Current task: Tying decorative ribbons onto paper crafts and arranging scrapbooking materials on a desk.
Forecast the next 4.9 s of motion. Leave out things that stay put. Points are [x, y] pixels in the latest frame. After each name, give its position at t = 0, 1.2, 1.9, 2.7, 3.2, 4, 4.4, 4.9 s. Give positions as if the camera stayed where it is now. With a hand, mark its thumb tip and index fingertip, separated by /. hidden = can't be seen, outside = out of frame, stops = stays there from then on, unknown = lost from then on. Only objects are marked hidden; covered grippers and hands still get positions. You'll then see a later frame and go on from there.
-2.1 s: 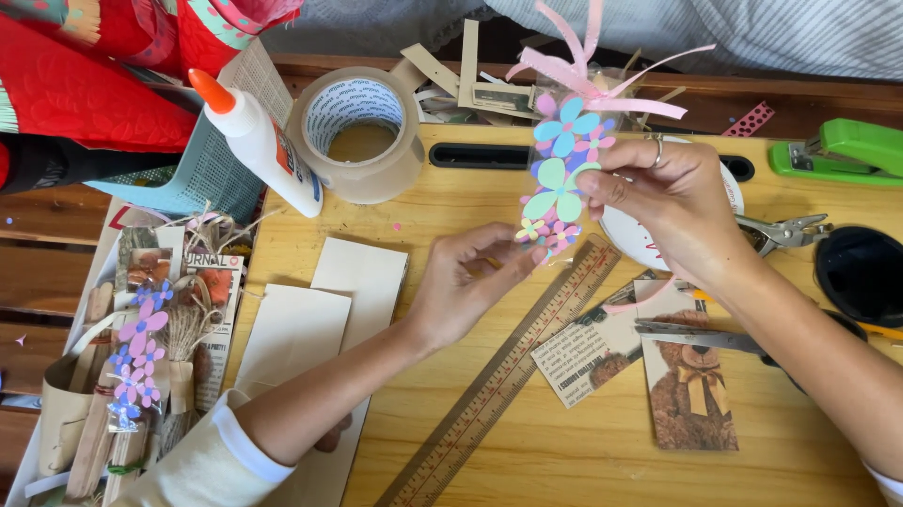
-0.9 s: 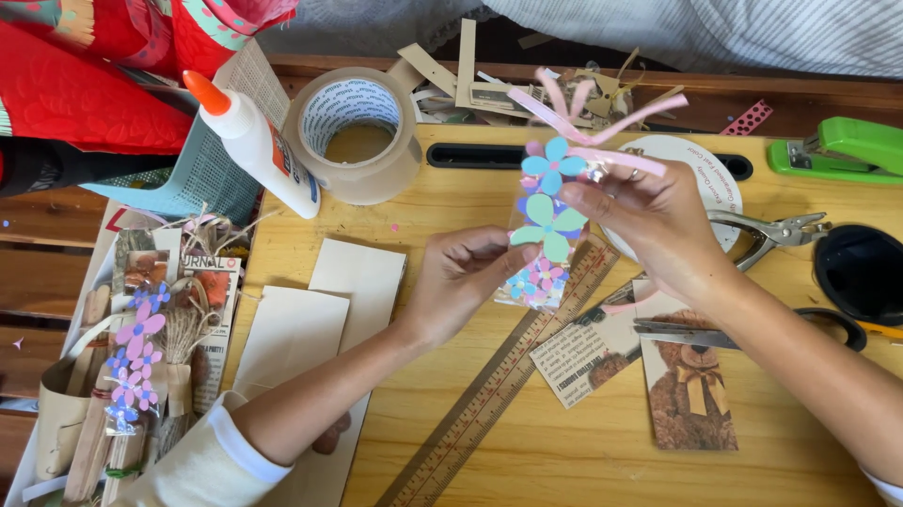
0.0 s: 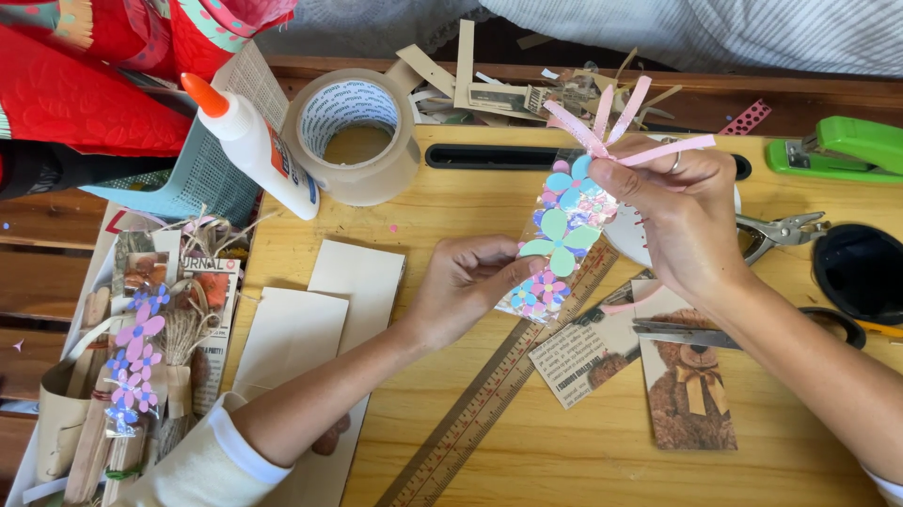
flower bookmarks with pink ribbons: [562, 232] [540, 207] [528, 191] [559, 225] [558, 268] [545, 260] [538, 265] [529, 268]
left hand: [541, 265]/[541, 281] [522, 240]/[537, 237] [498, 221]/[514, 203] [527, 257]/[532, 234] [530, 266]/[539, 244] [545, 288]/[542, 274] [558, 300]/[574, 271] [548, 293]/[569, 270]
right hand: [595, 170]/[597, 170] [580, 184]/[572, 156] [587, 175]/[615, 191] [547, 247]/[544, 190] [589, 226]/[542, 233] [540, 264]/[526, 236] [533, 276]/[514, 254] [526, 280]/[505, 259]

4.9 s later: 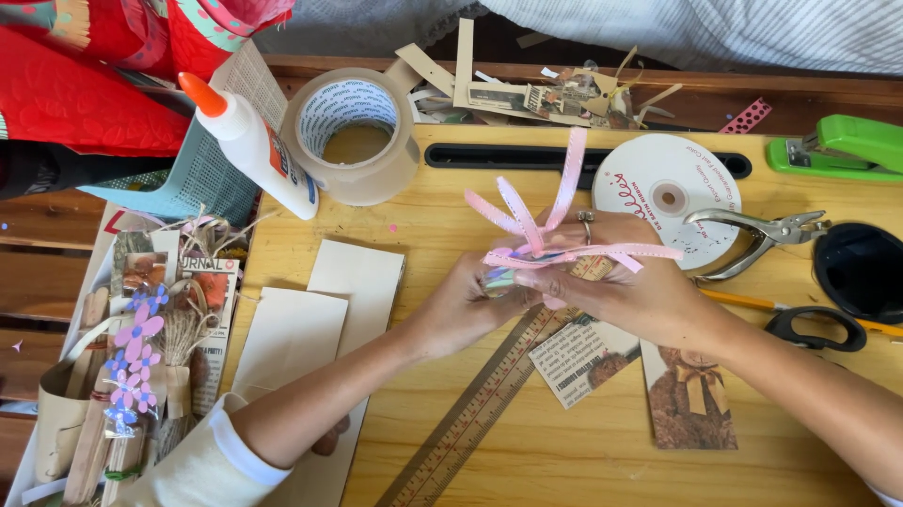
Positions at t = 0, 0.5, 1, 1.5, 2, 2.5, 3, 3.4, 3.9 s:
flower bookmarks with pink ribbons: [529, 268] [535, 274] [527, 285] [531, 298] [590, 179] [546, 168] [535, 189] stops
left hand: [548, 293]/[569, 270] [525, 295]/[553, 267] [552, 310]/[576, 287] [548, 307]/[554, 299] [527, 254]/[540, 242] [471, 208]/[472, 196] [459, 206]/[462, 189] [464, 206]/[463, 185] [459, 199]/[463, 187]
right hand: [526, 280]/[505, 259] [543, 283]/[531, 276] [530, 304]/[507, 277] [522, 301]/[505, 292] [594, 172]/[595, 150] [611, 165]/[614, 139] [575, 188]/[578, 209] [576, 205]/[564, 192] [586, 192]/[576, 188]

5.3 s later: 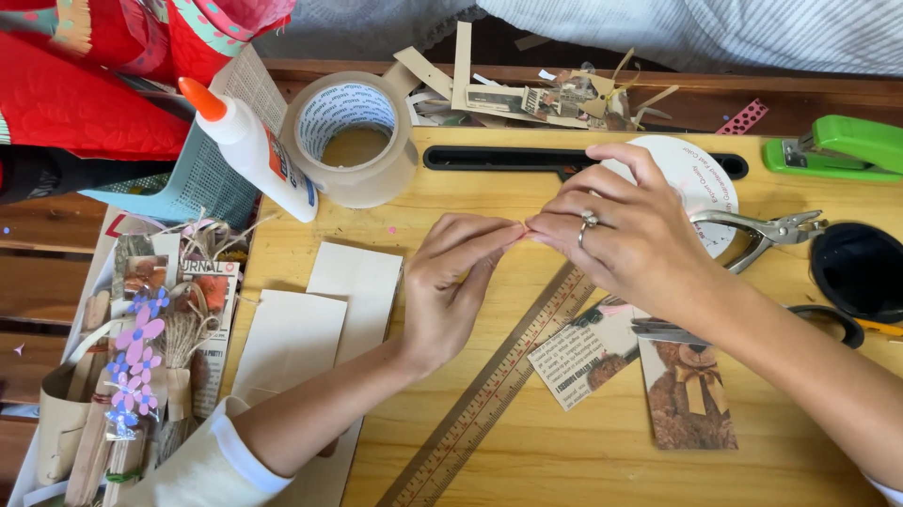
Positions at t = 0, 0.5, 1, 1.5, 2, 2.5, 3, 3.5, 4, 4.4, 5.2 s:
flower bookmarks with pink ribbons: [528, 225] [547, 207] [551, 208] [550, 201] [556, 199] [561, 184] [559, 184] [554, 178] [555, 172] [563, 181] [126, 309]
left hand: [506, 247]/[522, 229] [486, 233]/[500, 215] [491, 231]/[502, 214] [490, 233]/[504, 205] [487, 237]/[498, 204] [485, 225]/[493, 195] [485, 224]/[490, 195] [487, 222]/[486, 195] [494, 231]/[468, 169] [536, 245]/[509, 171] [126, 323]/[51, 270]
right hand: [527, 231]/[541, 233] [578, 207]/[568, 191] [599, 196]/[573, 189] [586, 197]/[579, 185] [617, 178]/[597, 171] [600, 181]/[594, 161] [614, 163]/[609, 168] [617, 161]/[631, 149] [620, 157]/[634, 146] [606, 160]/[618, 162] [716, 209]/[756, 103]

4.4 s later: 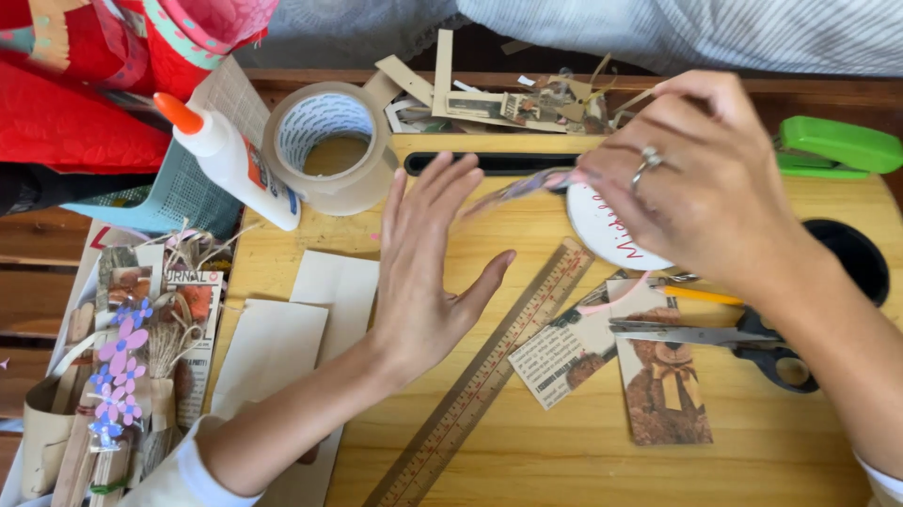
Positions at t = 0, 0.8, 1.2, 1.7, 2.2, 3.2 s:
flower bookmarks with pink ribbons: [533, 184] [104, 324] [118, 335] [109, 363] stops
transparent brown ruler: [477, 383] [477, 383] [477, 383] [477, 383] [477, 383] [436, 357]
left hand: [509, 248]/[477, 177] [109, 334]/[32, 283] [95, 340]/[80, 303] [82, 348]/[52, 314] [307, 417]/[299, 355] [455, 491]/[431, 424]
right hand: [573, 163]/[585, 165] [669, 209]/[694, 109] [657, 208]/[671, 136] [669, 208]/[671, 144] [683, 200]/[698, 129] [654, 241]/[680, 138]

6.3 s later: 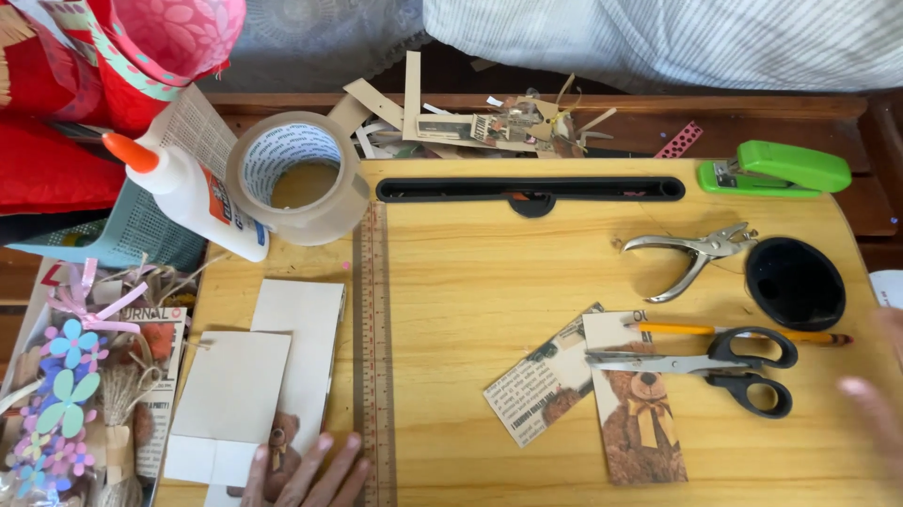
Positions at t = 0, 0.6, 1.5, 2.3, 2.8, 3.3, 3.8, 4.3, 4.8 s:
black-handled scissors: [698, 365] [681, 338] [712, 312] [713, 332] stops
yellow pencil: [741, 332] [731, 338] hidden [757, 345] stops
newsprint-patterned card: [547, 382] [547, 382] [554, 362] [545, 362] stops
stack of cream cardboard pieces: [254, 399] [254, 399] [254, 399] [254, 399] [242, 372] [257, 373] [520, 411] [254, 384] [250, 399]
left hand: outside/[369, 451] outside/[404, 478] [518, 335]/[521, 349] outside [277, 428]/[247, 351] [193, 415]/[192, 475] [501, 462]/[514, 398] [245, 454]/[289, 379] [390, 419]/[365, 356]
right hand: [841, 371]/[867, 309] [678, 359]/[668, 312] [699, 322]/[693, 278] [825, 387]/[771, 377] unknown

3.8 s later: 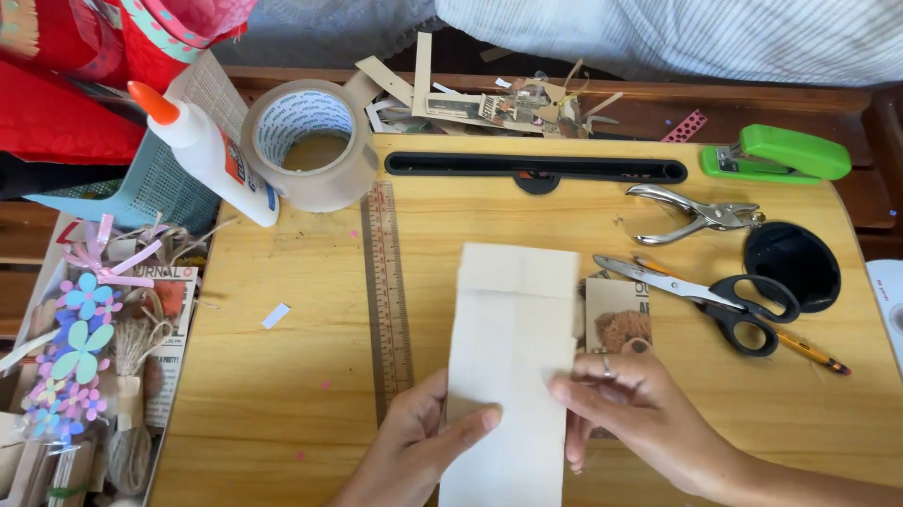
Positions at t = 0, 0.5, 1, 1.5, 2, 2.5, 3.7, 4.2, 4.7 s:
teddy bear picture card: [619, 345] [619, 345] [620, 359] [647, 344] [653, 328] [653, 332] [532, 335] [534, 343] [534, 343]
newsprint-patterned card: [538, 334] [538, 334] [538, 334] [570, 331] [571, 324] [552, 311] [277, 373] stops
stack of cream cardboard pieces: [511, 373] [255, 340] [251, 354] stops
left hand: [490, 416]/[506, 361] [245, 403]/[289, 336] [386, 379]/[364, 316] [534, 372]/[544, 300] [513, 363]/[552, 313] [490, 368]/[546, 328] [502, 380]/[527, 362] [505, 388]/[531, 368] [509, 392]/[528, 364]
right hand: [559, 395]/[562, 431] [680, 354]/[647, 306] [627, 400]/[604, 296] [690, 296]/[692, 255] [706, 286]/[714, 245] [708, 287]/[711, 243] [584, 460]/[550, 449] [589, 448]/[570, 438] [643, 446]/[585, 415]

